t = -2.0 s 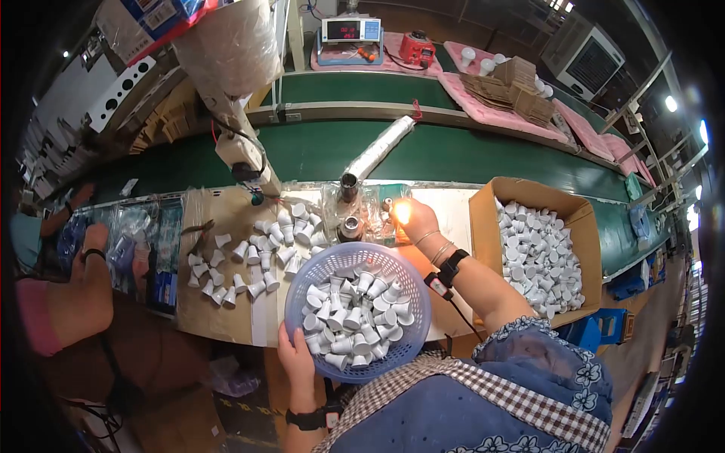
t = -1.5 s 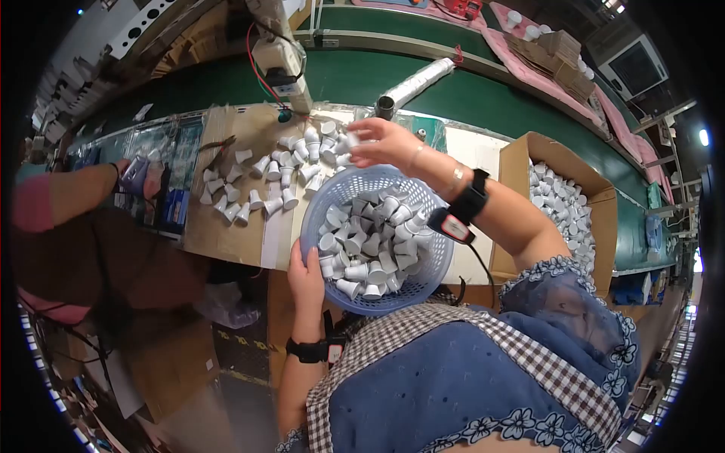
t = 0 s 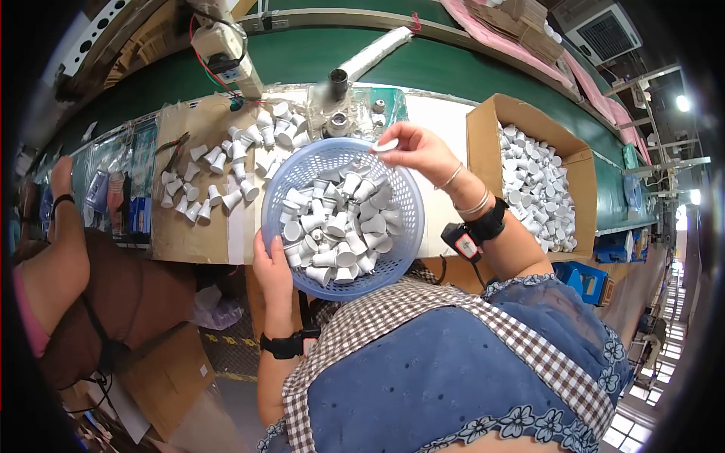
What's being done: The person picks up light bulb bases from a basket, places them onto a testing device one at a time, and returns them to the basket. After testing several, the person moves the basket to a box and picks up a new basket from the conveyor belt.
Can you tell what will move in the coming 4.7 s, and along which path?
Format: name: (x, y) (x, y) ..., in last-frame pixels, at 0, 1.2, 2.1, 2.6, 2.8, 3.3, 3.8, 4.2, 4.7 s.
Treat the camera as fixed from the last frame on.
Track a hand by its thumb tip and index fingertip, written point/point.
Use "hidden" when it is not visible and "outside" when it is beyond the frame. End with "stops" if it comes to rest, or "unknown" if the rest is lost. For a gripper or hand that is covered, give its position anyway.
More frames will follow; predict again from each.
small white light bulb: (385, 146) (394, 113) (392, 113) (295, 114) hidden hidden hidden hidden hidden
small white light bulb: hidden hidden hidden hidden hidden hidden hidden (385, 129) (405, 111)
right hand: (384, 156)/(381, 143) (395, 120)/(390, 107) (392, 118)/(388, 111) (312, 117)/(307, 97) (310, 119)/(304, 109) (350, 189)/(342, 190) (348, 198)/(346, 185) (387, 125)/(370, 117) (405, 119)/(402, 103)

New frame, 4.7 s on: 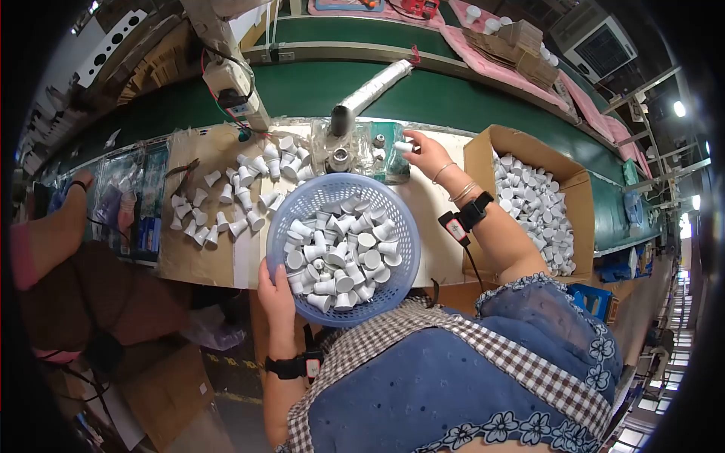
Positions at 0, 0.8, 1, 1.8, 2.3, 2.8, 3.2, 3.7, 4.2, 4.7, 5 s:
small white light bulb: (403, 146) (394, 146) (394, 147) (334, 144) hidden hidden hidden hidden hidden hidden hidden
small white light bulb: hidden hidden hidden hidden hidden (339, 191) (390, 152) (388, 151) (393, 151) (379, 137) (297, 158)
right hand: (404, 154)/(401, 138) (383, 147)/(386, 146) (385, 147)/(387, 145) (337, 146)/(338, 135) (341, 230)/(332, 228) (342, 199)/(328, 183) (389, 160)/(385, 144) (389, 143)/(394, 151) (389, 140)/(392, 156) (376, 127)/(378, 137) (310, 156)/(307, 151)

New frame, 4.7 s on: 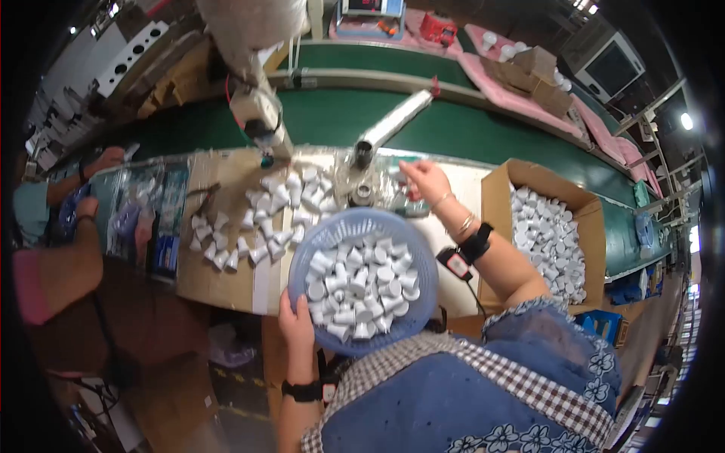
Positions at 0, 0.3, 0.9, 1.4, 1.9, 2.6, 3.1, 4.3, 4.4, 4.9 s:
small white light bulb: (402, 173) (323, 193) hidden hidden hidden hidden hidden hidden hidden hidden
small white light bulb: hidden hidden (341, 256) (351, 234) (414, 182) (409, 184) (411, 184) hidden hidden hidden
right hand: (399, 164)/(400, 173) (336, 192)/(332, 186) (351, 258)/(340, 254) (357, 242)/(353, 227) (413, 186)/(414, 177) (410, 174)/(415, 186) (409, 177)/(412, 187) (346, 278)/(340, 272) (343, 289)/(335, 277) (341, 277)/(331, 270)

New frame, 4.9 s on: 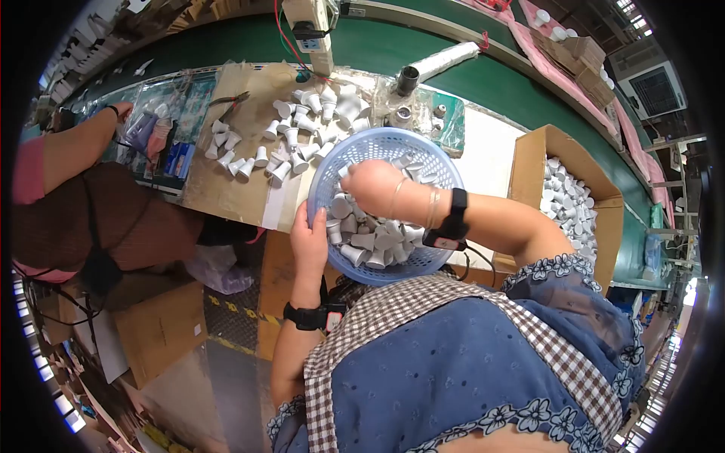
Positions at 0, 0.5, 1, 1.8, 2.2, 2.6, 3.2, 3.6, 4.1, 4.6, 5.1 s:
small white light bulb: (346, 173) (459, 126) (450, 119) (457, 116) (375, 99) hidden hidden hidden hidden hidden hidden
small white light bulb: hidden hidden hidden hidden hidden hidden (390, 145) (461, 126) (451, 122) (451, 122) (414, 92)
right hand: (368, 195)/(358, 187) (461, 130)/(462, 119) (448, 126)/(451, 113) (451, 117)/(454, 112) (381, 106)/(378, 89) (373, 170)/(364, 162) (396, 154)/(389, 134) (463, 118)/(464, 123) (449, 116)/(451, 124) (447, 116)/(455, 124) (421, 90)/(419, 94)

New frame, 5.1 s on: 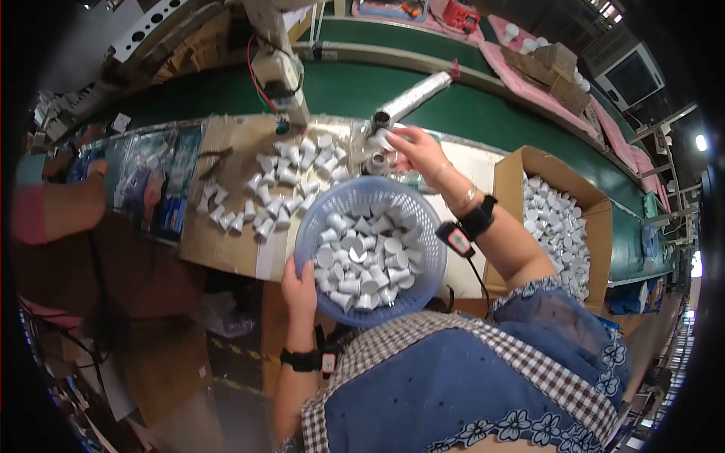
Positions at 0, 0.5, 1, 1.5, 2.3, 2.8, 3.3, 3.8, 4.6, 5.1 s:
small white light bulb: hidden (357, 245) (393, 168) (424, 161) (427, 160) (371, 140) hidden hidden hidden hidden
small white light bulb: hidden hidden hidden hidden hidden hidden (352, 215) (386, 191) (434, 156) (427, 155)
right hand: (389, 138)/(390, 140) (359, 241)/(349, 233) (399, 175)/(395, 158) (424, 157)/(431, 164) (428, 147)/(428, 158) (373, 132)/(375, 136) (348, 224)/(348, 214) (342, 226)/(337, 217) (434, 158)/(435, 146) (426, 154)/(432, 155)

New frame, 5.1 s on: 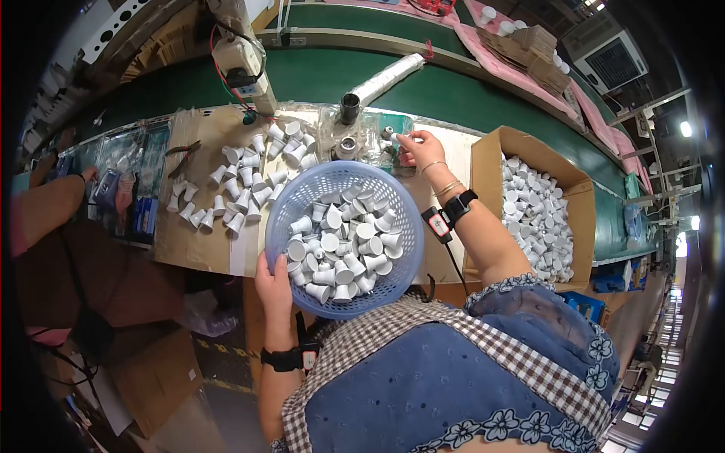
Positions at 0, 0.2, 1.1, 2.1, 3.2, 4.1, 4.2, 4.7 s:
small white light bulb: hidden hidden hidden hidden (401, 141) (403, 139) (404, 138) (329, 134)
right hand: (398, 137)/(405, 138) (399, 134)/(406, 145) (396, 134)/(407, 139) (317, 190)/(311, 187) (400, 140)/(402, 136) (391, 143)/(400, 138) (391, 143)/(400, 137) (331, 133)/(331, 126)

